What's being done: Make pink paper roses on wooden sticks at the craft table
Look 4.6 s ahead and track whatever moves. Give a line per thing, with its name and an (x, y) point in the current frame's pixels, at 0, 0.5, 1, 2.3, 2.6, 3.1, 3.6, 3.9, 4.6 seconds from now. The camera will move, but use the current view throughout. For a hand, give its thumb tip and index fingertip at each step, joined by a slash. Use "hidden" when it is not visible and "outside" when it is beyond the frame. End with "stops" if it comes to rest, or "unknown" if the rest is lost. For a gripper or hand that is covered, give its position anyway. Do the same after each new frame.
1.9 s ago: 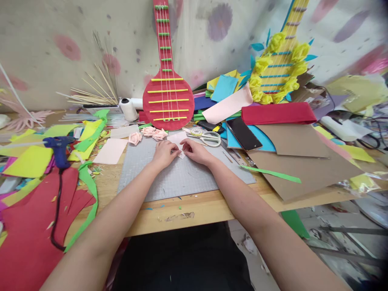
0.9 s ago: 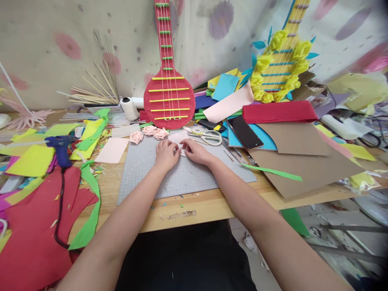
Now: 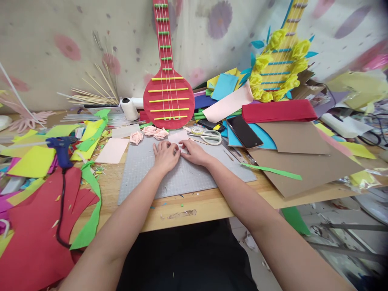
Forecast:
left hand: (178, 151)/(178, 150) (164, 148)/(172, 146) (176, 152)/(174, 143) (179, 159)/(181, 152) (182, 157)/(182, 148) (177, 156)/(179, 151) (176, 147)/(177, 139) (175, 152)/(176, 145) (173, 149)/(174, 148)
right hand: (181, 153)/(178, 145) (181, 154)/(178, 144) (197, 138)/(195, 130) (195, 140)/(193, 132) (196, 139)/(193, 132) (191, 142)/(184, 140) (192, 142)/(186, 139) (183, 159)/(182, 149) (185, 150)/(180, 150)

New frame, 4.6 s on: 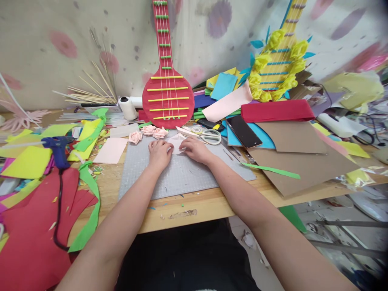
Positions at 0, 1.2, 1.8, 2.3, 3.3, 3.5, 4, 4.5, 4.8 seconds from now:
right hand: (184, 150)/(179, 150) (176, 155)/(175, 151) (178, 159)/(177, 154) (178, 154)/(178, 154) (177, 149)/(175, 141) (177, 149)/(176, 140) (179, 150)/(178, 142) stops

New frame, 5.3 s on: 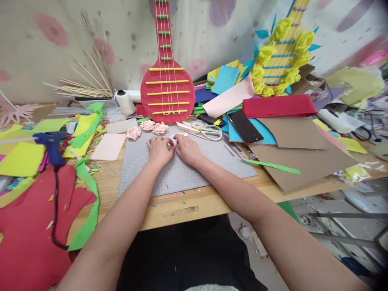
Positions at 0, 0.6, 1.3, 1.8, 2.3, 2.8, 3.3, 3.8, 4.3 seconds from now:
left hand: (174, 146)/(172, 146) (161, 149)/(170, 141) (176, 153)/(178, 144) (174, 147)/(176, 143) (165, 151)/(175, 141) (177, 144)/(176, 146) (175, 145)/(173, 146) stops
right hand: (177, 146)/(173, 140) (190, 140)/(183, 135) (191, 143)/(184, 136) (182, 152)/(176, 143) (175, 152)/(175, 141) (184, 139)/(180, 137) (180, 147)/(179, 139) (179, 148)/(178, 142) (183, 143)/(178, 137)

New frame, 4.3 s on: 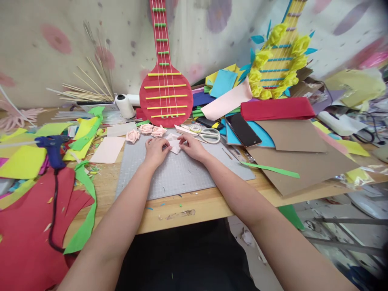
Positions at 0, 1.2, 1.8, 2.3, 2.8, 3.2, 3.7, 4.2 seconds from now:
right hand: (181, 146)/(176, 140) (179, 147)/(178, 143) (179, 146)/(177, 146) (179, 150)/(176, 149) (179, 149)/(174, 150) (178, 148)/(176, 143) (177, 148)/(177, 147) (176, 148)/(176, 147)

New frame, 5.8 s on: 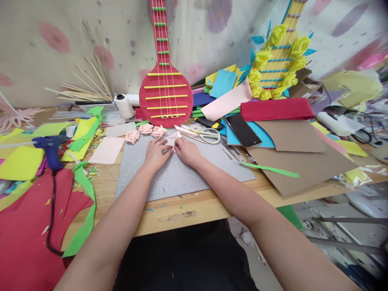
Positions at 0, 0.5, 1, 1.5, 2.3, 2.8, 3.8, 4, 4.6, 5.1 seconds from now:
pale pink paper square with folds: (173, 141) (174, 141) (170, 143) (167, 146) (172, 144) (173, 143) (175, 145) (174, 146) (171, 143) (171, 146)
left hand: (172, 150)/(173, 148) (172, 151)/(173, 148) (171, 151)/(161, 138) (172, 151)/(157, 133) (158, 149)/(166, 140) (158, 152)/(165, 140) (170, 153)/(174, 140) (167, 151)/(170, 137) (162, 155)/(167, 138) (165, 151)/(168, 141)
right hand: (175, 146)/(175, 146) (181, 146)/(179, 143) (170, 147)/(173, 141) (164, 144)/(167, 124) (183, 141)/(181, 141) (239, 133)/(237, 125) (256, 135)/(247, 131) (216, 138)/(208, 136) (181, 150)/(177, 150) (177, 154)/(172, 150)

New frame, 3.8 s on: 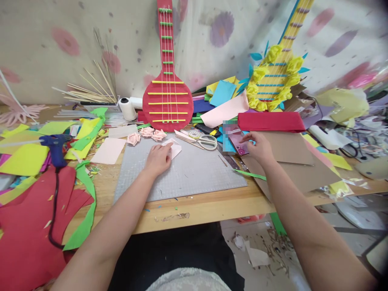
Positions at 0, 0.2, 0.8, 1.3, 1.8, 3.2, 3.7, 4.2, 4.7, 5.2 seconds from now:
left hand: (169, 156)/(173, 144) (166, 154)/(170, 141) (161, 158)/(167, 142) (164, 155)/(167, 145) (165, 152)/(167, 148) (167, 150)/(164, 145) (170, 150)/(169, 150) (171, 151)/(169, 150) (162, 151)/(163, 150) (162, 155)/(167, 144)
right hand: (250, 144)/(242, 140) (213, 145)/(206, 143) (180, 154)/(175, 153) (176, 158)/(171, 153) (179, 153)/(175, 149) (177, 149)/(175, 148) (174, 151)/(175, 148) (181, 150)/(179, 145) (182, 151)/(181, 145) (190, 147)/(188, 142)

